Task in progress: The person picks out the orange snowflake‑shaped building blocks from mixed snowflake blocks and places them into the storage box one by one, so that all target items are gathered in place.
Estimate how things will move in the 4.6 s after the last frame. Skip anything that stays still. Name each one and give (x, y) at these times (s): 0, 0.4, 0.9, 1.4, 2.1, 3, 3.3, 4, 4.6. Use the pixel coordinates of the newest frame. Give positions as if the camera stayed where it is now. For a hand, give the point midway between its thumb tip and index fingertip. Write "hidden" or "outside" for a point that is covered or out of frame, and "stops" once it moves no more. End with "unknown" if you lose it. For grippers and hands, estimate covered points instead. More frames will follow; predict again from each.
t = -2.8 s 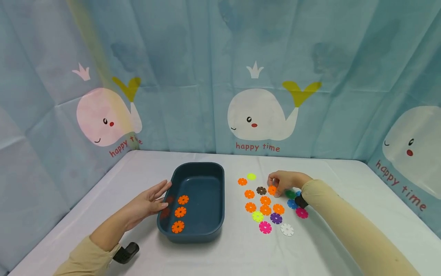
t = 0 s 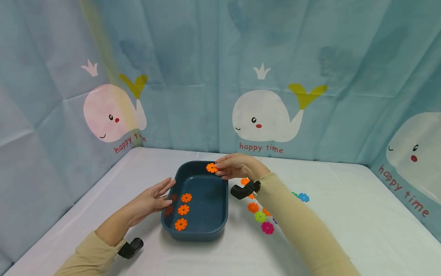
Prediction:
orange snowflake block: (212, 168) (200, 167) (194, 175) (193, 182) (191, 185) stops
right hand: (210, 166) (198, 166) (191, 174) (191, 180) (194, 177) (241, 169) (245, 178) (241, 183) (242, 185)

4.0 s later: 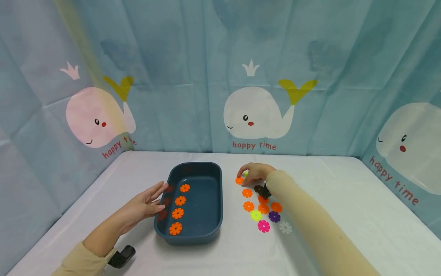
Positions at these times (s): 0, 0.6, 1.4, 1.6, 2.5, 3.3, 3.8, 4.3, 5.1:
orange snowflake block: (240, 181) (240, 181) (242, 182) (242, 181) (215, 189) (194, 215) (194, 226) stops
right hand: (235, 183) (237, 184) (241, 182) (241, 180) (211, 185) (188, 210) (186, 219) (188, 222) (189, 195)

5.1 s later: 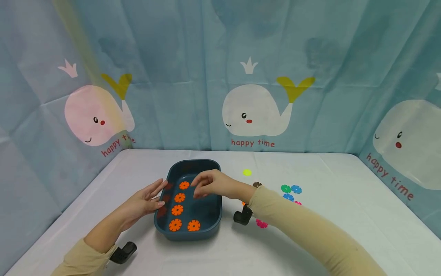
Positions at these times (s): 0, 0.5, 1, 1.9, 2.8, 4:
orange snowflake block: (275, 203) (275, 203) (275, 203) (275, 203) (276, 202) (241, 190)
right hand: (188, 191) (226, 180) (257, 186) (272, 207) (273, 205) (237, 190)

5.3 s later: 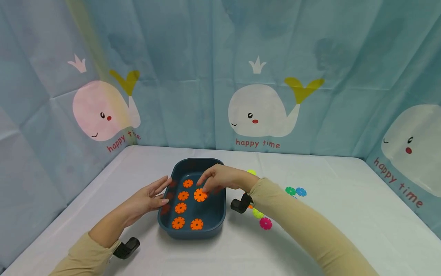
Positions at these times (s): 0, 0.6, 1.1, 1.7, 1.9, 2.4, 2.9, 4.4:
orange snowflake block: (201, 195) (198, 205) stops
right hand: (195, 190) (191, 198) (191, 200) (188, 187) (192, 186) (200, 183) (211, 179) (259, 186)

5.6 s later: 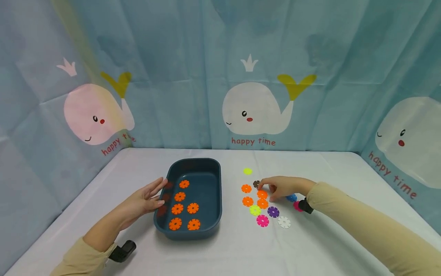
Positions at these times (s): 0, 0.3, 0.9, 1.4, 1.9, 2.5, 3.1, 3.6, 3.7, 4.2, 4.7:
orange snowflake block: (262, 195) (262, 195) (262, 195) (263, 195) (265, 194) (267, 189) (255, 181) (238, 176) (235, 177) (221, 176) (203, 178)
right hand: (260, 198) (259, 198) (259, 199) (259, 199) (262, 197) (262, 189) (252, 178) (236, 174) (232, 174) (217, 172) (198, 175)

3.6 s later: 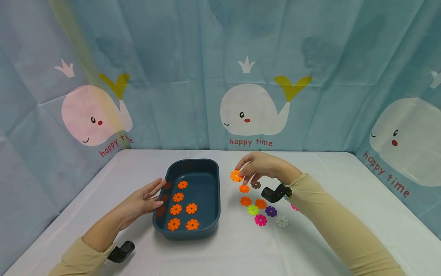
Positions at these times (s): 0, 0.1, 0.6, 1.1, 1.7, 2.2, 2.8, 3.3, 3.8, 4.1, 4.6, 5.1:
orange snowflake block: (236, 176) (234, 177) (219, 176) (202, 178) (194, 189) (194, 193) stops
right hand: (234, 174) (231, 174) (216, 173) (196, 175) (187, 187) (187, 190) (186, 187) (190, 176) (213, 173) (233, 180) (255, 204) (257, 207)

